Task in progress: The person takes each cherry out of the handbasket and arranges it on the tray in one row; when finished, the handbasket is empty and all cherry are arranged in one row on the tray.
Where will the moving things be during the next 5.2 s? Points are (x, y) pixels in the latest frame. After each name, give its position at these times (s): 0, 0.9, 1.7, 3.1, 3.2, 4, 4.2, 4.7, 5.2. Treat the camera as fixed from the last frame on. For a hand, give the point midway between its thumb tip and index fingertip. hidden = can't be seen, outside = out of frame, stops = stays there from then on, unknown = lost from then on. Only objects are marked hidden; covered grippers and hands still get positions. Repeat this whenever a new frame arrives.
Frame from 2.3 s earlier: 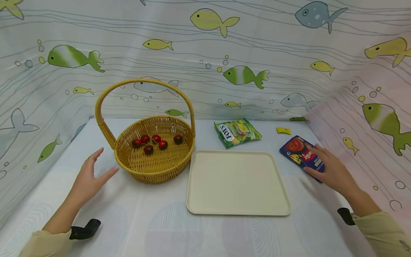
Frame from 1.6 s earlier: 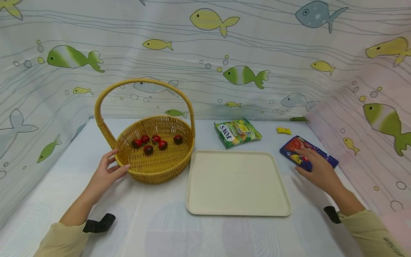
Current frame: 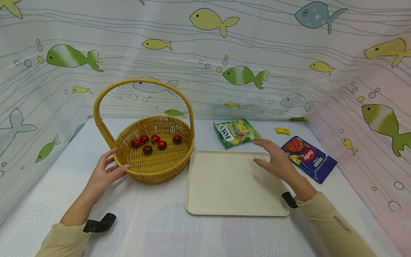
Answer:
red cherry: (162, 145) (162, 145) (162, 145) (162, 145) (162, 145) (162, 145) (162, 145) (161, 149) (152, 145)
right hand: (251, 152) (218, 147) (191, 144) (143, 131) (140, 130) (144, 136) (148, 143) (156, 150) (148, 149)

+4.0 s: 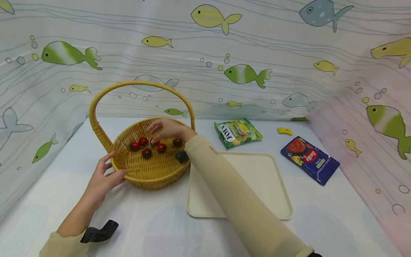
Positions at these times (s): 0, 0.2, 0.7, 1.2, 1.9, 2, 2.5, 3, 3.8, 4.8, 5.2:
red cherry: (162, 148) (162, 148) (161, 150) (152, 146) (157, 150) (159, 152) (173, 158) (190, 164) (204, 164) (206, 173) (207, 174)
right hand: (144, 137) (148, 143) (156, 150) (147, 150) (151, 154) (153, 155) (168, 162) (184, 168) (198, 168) (201, 177) (202, 178)

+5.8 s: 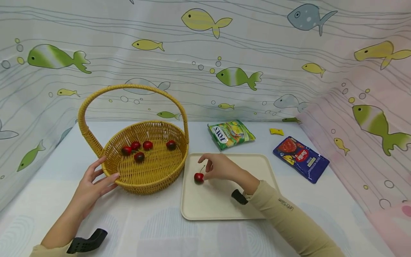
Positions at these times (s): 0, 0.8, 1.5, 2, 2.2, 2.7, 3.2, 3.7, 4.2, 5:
red cherry: (171, 145) (171, 145) (171, 145) (171, 145) (171, 145) (171, 145) (161, 148) (151, 150) (144, 157) (178, 164)
right hand: (197, 172) (183, 158) (158, 148) (144, 139) (140, 137) (148, 137) (156, 149) (147, 152) (140, 159) (173, 167)

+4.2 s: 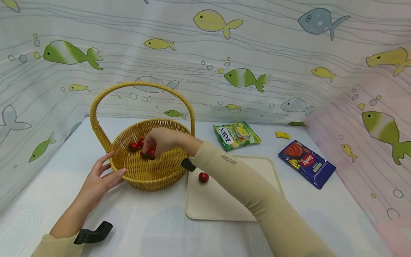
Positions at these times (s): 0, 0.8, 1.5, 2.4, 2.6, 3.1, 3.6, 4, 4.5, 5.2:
red cherry: (151, 153) (184, 162) (205, 170) (218, 178) (217, 180) stops
right hand: (147, 156) (179, 164) (200, 172) (214, 180) (214, 182) (215, 183) (214, 182) (214, 175) (203, 165) (179, 157)

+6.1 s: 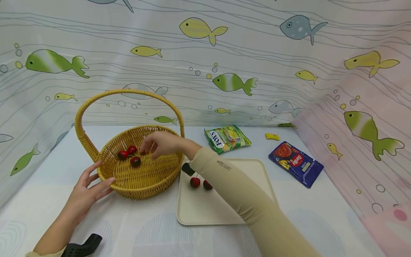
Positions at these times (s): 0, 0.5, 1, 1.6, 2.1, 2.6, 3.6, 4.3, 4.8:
red cherry: (144, 151) (144, 151) (144, 151) (144, 151) (146, 158) (141, 152) (159, 156) (187, 162) (209, 171)
right hand: (141, 156) (132, 145) (135, 147) (139, 150) (140, 158) (136, 154) (154, 159) (178, 166) (199, 176)

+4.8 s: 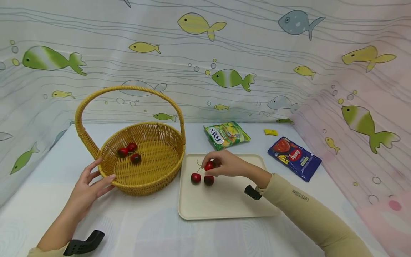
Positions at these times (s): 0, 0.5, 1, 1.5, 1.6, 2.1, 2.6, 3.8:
red cherry: (209, 167) (218, 171) (221, 177) stops
right hand: (200, 172) (212, 175) (216, 181) (215, 183) (215, 183) (215, 181) (212, 170) (176, 156)

